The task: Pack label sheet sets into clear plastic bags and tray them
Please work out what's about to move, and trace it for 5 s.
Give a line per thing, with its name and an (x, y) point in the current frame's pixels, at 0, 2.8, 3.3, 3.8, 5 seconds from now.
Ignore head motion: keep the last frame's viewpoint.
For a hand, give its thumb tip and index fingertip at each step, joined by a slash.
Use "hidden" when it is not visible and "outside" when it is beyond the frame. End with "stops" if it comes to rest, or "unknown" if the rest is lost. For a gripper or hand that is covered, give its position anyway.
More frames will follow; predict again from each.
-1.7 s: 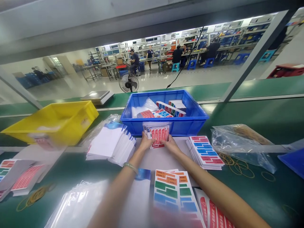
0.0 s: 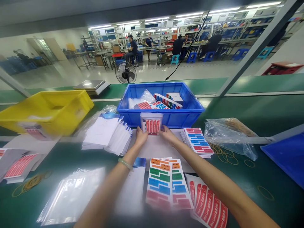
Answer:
left hand: (149, 131)/(143, 125) outside outside outside (69, 221)/(72, 224)
right hand: (157, 128)/(158, 124) outside outside/(101, 224) outside outside/(131, 207)

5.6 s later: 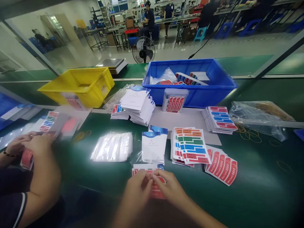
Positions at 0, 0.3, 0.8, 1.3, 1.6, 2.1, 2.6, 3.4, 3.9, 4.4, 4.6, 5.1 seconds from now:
set of label sheets with card: (152, 179) (150, 180) (152, 182) (166, 178) (168, 180) (165, 189) (162, 188) (150, 185) (142, 186) (150, 182) (152, 176) (165, 180)
clear plastic bag: (143, 166) (143, 171) (144, 175) (80, 192) (124, 178) (129, 177) (132, 176) (138, 179) (142, 186) (150, 182) (152, 176) (165, 180)
left hand: (151, 179)/(154, 184) (149, 181)/(154, 186) (151, 186)/(153, 194) (90, 200)/(89, 205) (136, 178)/(137, 187) (147, 180)/(149, 187) (149, 181)/(152, 184) (148, 184)/(152, 189) (134, 188)/(140, 194) (145, 181)/(147, 193) (148, 178)/(149, 191) (152, 181)/(147, 168)
right hand: (152, 175)/(151, 182) (152, 178)/(153, 188) (156, 179)/(157, 188) (170, 183)/(175, 161) (173, 182)/(167, 177) (170, 186)/(165, 187) (165, 181)/(159, 179) (163, 188)/(156, 177) (155, 211)/(154, 175) (156, 206)/(151, 189) (155, 203)/(152, 187) (171, 185)/(163, 176)

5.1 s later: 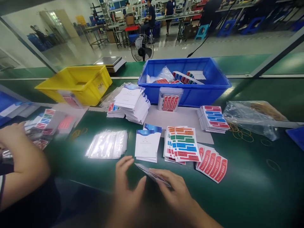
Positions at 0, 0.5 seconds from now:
left hand: (141, 176)/(137, 163) (143, 179)/(147, 181)
right hand: (159, 180)/(151, 171) (167, 182)/(161, 181)

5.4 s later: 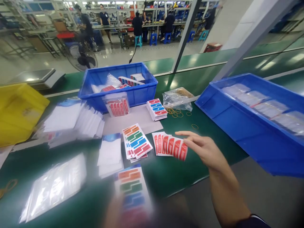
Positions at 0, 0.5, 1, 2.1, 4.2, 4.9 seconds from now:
set of label sheets with card: (133, 192) (119, 200) (113, 189) hidden hidden hidden
left hand: (125, 188)/(126, 183) (117, 207)/(120, 192) (104, 204)/(113, 196) (69, 188)/(71, 186) unknown
right hand: (183, 139)/(185, 149) (131, 178)/(128, 170) (116, 191)/(113, 188) (121, 186)/(120, 191) unknown

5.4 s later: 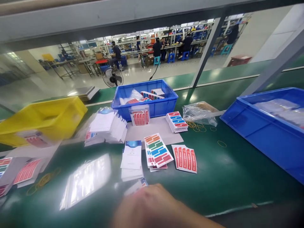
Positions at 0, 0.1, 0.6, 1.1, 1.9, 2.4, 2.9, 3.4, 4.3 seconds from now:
set of label sheets with card: (137, 188) (139, 188) (151, 187) (142, 193) (139, 198) (139, 203) (139, 201) (139, 203) (140, 204)
clear plastic bag: hidden (128, 189) (70, 224) (108, 196) (104, 204) (102, 207) (105, 202) (104, 206) (102, 207)
left hand: (140, 202)/(141, 213) (133, 199)/(133, 213) (80, 217)/(80, 225) (122, 198)/(123, 208) (123, 196)/(125, 200) (123, 196)/(125, 201) (125, 196)/(127, 197) (124, 195)/(125, 198) (127, 195)/(129, 192)
right hand: (140, 200)/(142, 206) (143, 194)/(144, 203) (154, 193)/(148, 178) (142, 193)/(144, 199) (139, 193)/(140, 196) (140, 195)/(143, 202) (140, 196)/(143, 201) (139, 203)/(142, 208) (140, 203)/(144, 209)

